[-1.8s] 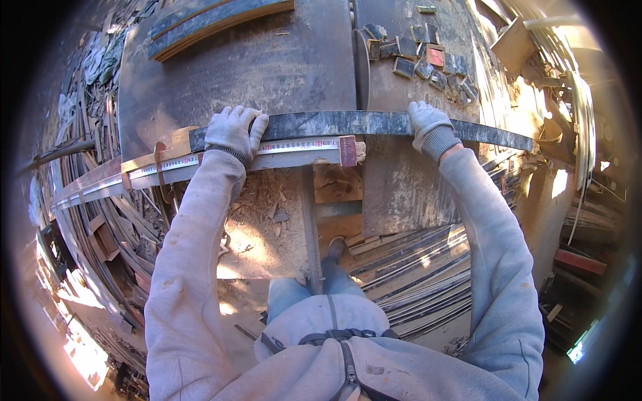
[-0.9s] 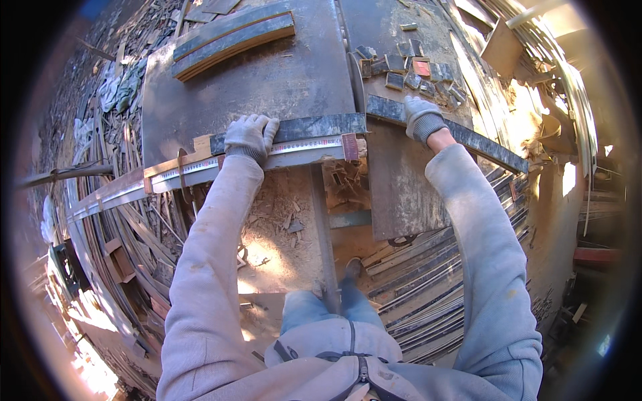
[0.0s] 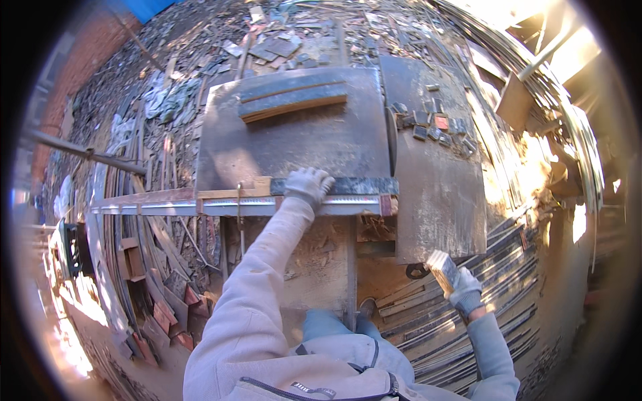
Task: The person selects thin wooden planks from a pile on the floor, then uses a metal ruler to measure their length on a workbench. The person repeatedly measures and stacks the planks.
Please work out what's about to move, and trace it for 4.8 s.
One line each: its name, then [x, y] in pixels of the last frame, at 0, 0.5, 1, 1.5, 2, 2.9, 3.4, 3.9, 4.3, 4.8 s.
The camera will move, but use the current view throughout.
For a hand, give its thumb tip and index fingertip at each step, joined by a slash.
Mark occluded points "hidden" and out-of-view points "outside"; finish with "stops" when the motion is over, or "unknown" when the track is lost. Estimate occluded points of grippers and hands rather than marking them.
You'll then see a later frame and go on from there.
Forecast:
sliding saw table with ruler fence: [293, 138] [262, 111] [257, 114] [271, 102] stops
bundle of dark plywood strips: [336, 185] [311, 135] [311, 135] [310, 82] [265, 90] [270, 55] stops
bundle of dark plywood strips: [449, 276] hidden hidden hidden [468, 130] [328, 135] [328, 154] [338, 155] [329, 176] [324, 182]
short bundle of plywood pieces: hidden hidden hidden hidden hidden [426, 117] [427, 142] [430, 139] [422, 150] [419, 154]
short bundle of plywood pieces: hidden hidden hidden hidden hidden [466, 104] [477, 129] [478, 123] stops
left hand: [332, 180]/[324, 177] [325, 147]/[312, 143] [327, 159]/[313, 154] [333, 126]/[313, 109] [264, 96]/[275, 111] [253, 130]/[259, 133] [260, 140]/[265, 143] [290, 121]/[278, 129] [323, 154]/[318, 151] [314, 171]/[315, 151]
right hand: [447, 291]/[460, 276] [423, 168]/[424, 144] [417, 114]/[415, 94] [450, 119]/[450, 100] [470, 143]/[473, 121] [305, 133]/[301, 117] [448, 158]/[443, 149] [454, 166]/[446, 155] [454, 165]/[442, 149] [457, 173]/[443, 154]

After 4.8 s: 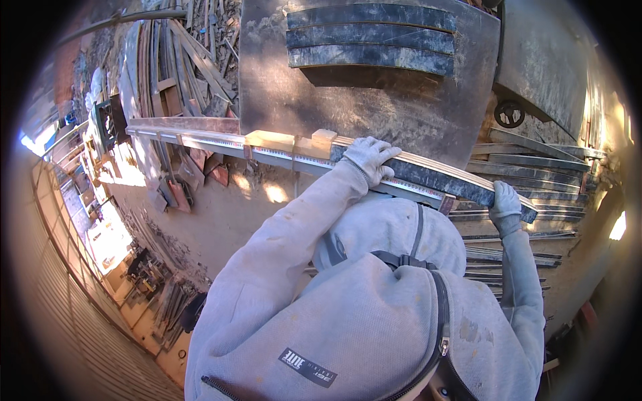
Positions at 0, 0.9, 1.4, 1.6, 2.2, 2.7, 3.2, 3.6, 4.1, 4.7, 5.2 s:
sliding saw table with ruler fence: [361, 80] [361, 80] [361, 80] [367, 78] [386, 64] [387, 63] [384, 65] [384, 67] [382, 60] [381, 37] [384, 45]
bundle of dark plywood strips: [396, 165] [395, 166] [395, 165] [395, 164] [402, 160] [403, 144] [407, 162] [407, 160] [407, 160] [413, 151] [416, 155]
short bundle of plywood pieces: [472, 189] [476, 193] [477, 191] [477, 189] [482, 178] [489, 159] [489, 161] [490, 156] [491, 156] [502, 138] [517, 181]
short bundle of plywood pieces: [521, 208] [516, 205] [520, 209] [520, 209] [519, 208] [524, 192] [522, 199] [523, 196] [523, 197] [521, 191] [506, 224]
left hand: [391, 174]/[397, 150] [386, 171]/[394, 149] [392, 169]/[395, 146] [399, 166]/[396, 145] [397, 151]/[389, 132] unknown
right hand: [493, 200]/[495, 182] [505, 208]/[511, 182] [505, 207]/[508, 186] [505, 205]/[507, 185] [506, 197]/[510, 181] [507, 195]/[513, 179] [509, 193]/[514, 180] [509, 192]/[514, 177] [501, 183]/[506, 173] [500, 183]/[508, 176] [503, 209]/[521, 206]

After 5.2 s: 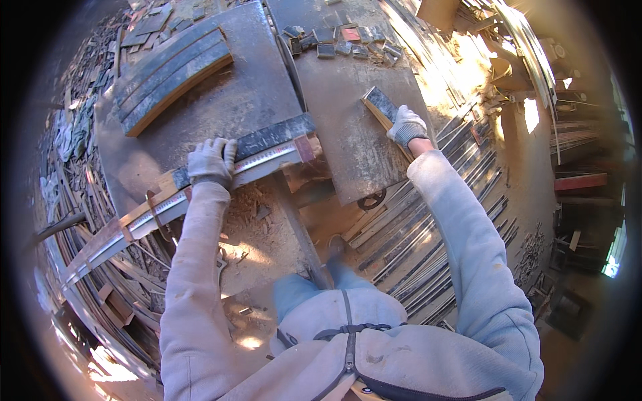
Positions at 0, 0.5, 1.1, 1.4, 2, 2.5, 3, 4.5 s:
sliding saw table with ruler fence: [199, 100] [198, 123] [204, 136] stops
bundle of dark plywood strips: [251, 143] [221, 137] [199, 88] [178, 104] [182, 7] stops
short bundle of plywood pieces: [383, 108] outside outside outside [323, 5] [276, 86] [274, 146] [285, 141]
short bundle of plywood pieces: [413, 145] [347, 16] [347, 16] [347, 16] [351, 27] [325, 94] [326, 128] [337, 125]
left hand: [233, 144]/[224, 145] [245, 162]/[236, 158] [211, 133]/[204, 103] [193, 138]/[206, 151] [214, 153]/[223, 164] [235, 94]/[236, 106] [270, 162]/[265, 148] [290, 183]/[277, 139]
right hand: [390, 132]/[402, 115] [306, 142]/[315, 142] [279, 97]/[287, 97] [235, 92]/[253, 89] [343, 42]/[361, 32] [339, 109]/[335, 97] [342, 135]/[329, 121] [347, 136]/[340, 129]

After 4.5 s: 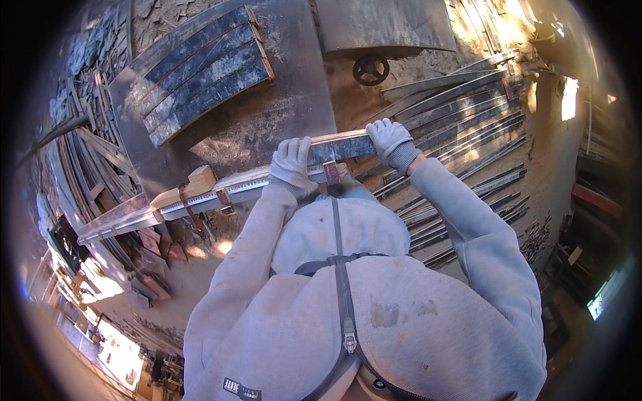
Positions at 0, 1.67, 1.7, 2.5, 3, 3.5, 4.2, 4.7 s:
sliding saw table with ruler fence: [226, 100] outside outside outside outside outside hidden hidden
short bundle of plywood pieces: [316, 151] [283, 20] [283, 19] [280, 7] outside [287, 5] outside outside
short bundle of plywood pieces: [369, 141] [337, 9] [337, 7] outside [351, 0] [449, 80] outside [530, 18]
left hand: [314, 181]/[307, 140] [279, 51]/[273, 10] [279, 50]/[273, 10] [278, 40]/outside [278, 30]/outside [289, 27]/outside outside outside
right hand: [375, 142]/[371, 133] [356, 17]/[346, 8] [356, 17]/[346, 7] [354, 2]/outside [359, 12]/[363, 5] [440, 89]/[423, 78] outside [532, 22]/[491, 33]

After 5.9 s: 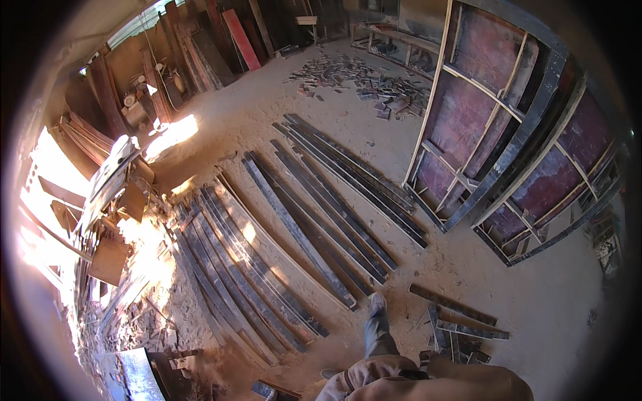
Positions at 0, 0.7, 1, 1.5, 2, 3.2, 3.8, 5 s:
short bundle of plywood pieces: hidden [349, 198] [368, 143] hidden hidden hidden hidden hidden
bunch of long thin planks: [269, 236] [269, 236] [269, 236] [269, 236] [269, 236] [269, 236] [269, 236] [247, 294]
long dark plank: [296, 231] [296, 231] [296, 231] [296, 231] [296, 231] [296, 231] [296, 231] [263, 280]
left hand: [265, 382]/[273, 374] [359, 206]/[365, 204] [375, 147]/[380, 149] [284, 178]/[283, 183] [313, 137]/[310, 141] [392, 292]/[384, 294] [356, 385]/[347, 382] [288, 328]/[280, 330]
right hand: [417, 347]/[416, 354] [368, 184]/[366, 179] [371, 147]/[372, 138] [384, 186]/[383, 189] [351, 26]/[348, 30] [310, 214]/[313, 213] [319, 329]/[325, 326] [286, 320]/[291, 311]

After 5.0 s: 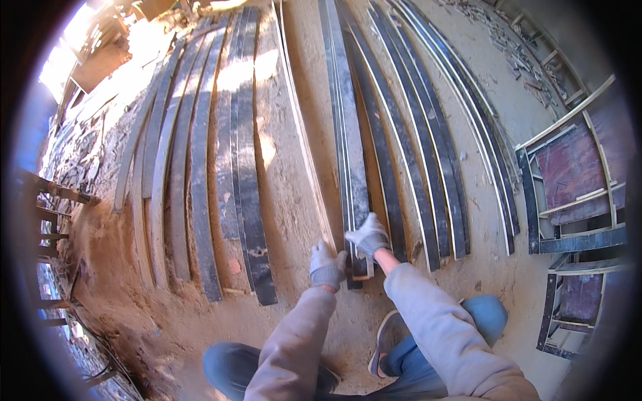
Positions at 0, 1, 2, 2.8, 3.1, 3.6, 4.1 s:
bunch of long thin planks: [303, 140] [309, 122] [302, 161] [306, 172] [309, 169] [300, 125] [308, 118]
long dark plank: [351, 130] [366, 125] [338, 166] [342, 176] [345, 173] [345, 133] [329, 119]
long dark plank: [341, 135] [341, 135] [369, 177] [375, 186] [372, 186] [368, 137] outside
left hand: [345, 253]/[325, 247] [368, 248]/[370, 244] [325, 250]/[335, 250] [328, 251]/[341, 251] [332, 253]/[342, 253] [342, 265]/[340, 255] [380, 346]/[377, 331]
right hand: [350, 233]/[369, 221] [372, 230]/[365, 231] [358, 250]/[367, 238] [361, 252]/[362, 244] [358, 254]/[355, 248] [344, 264]/[357, 262] [384, 352]/[421, 288]

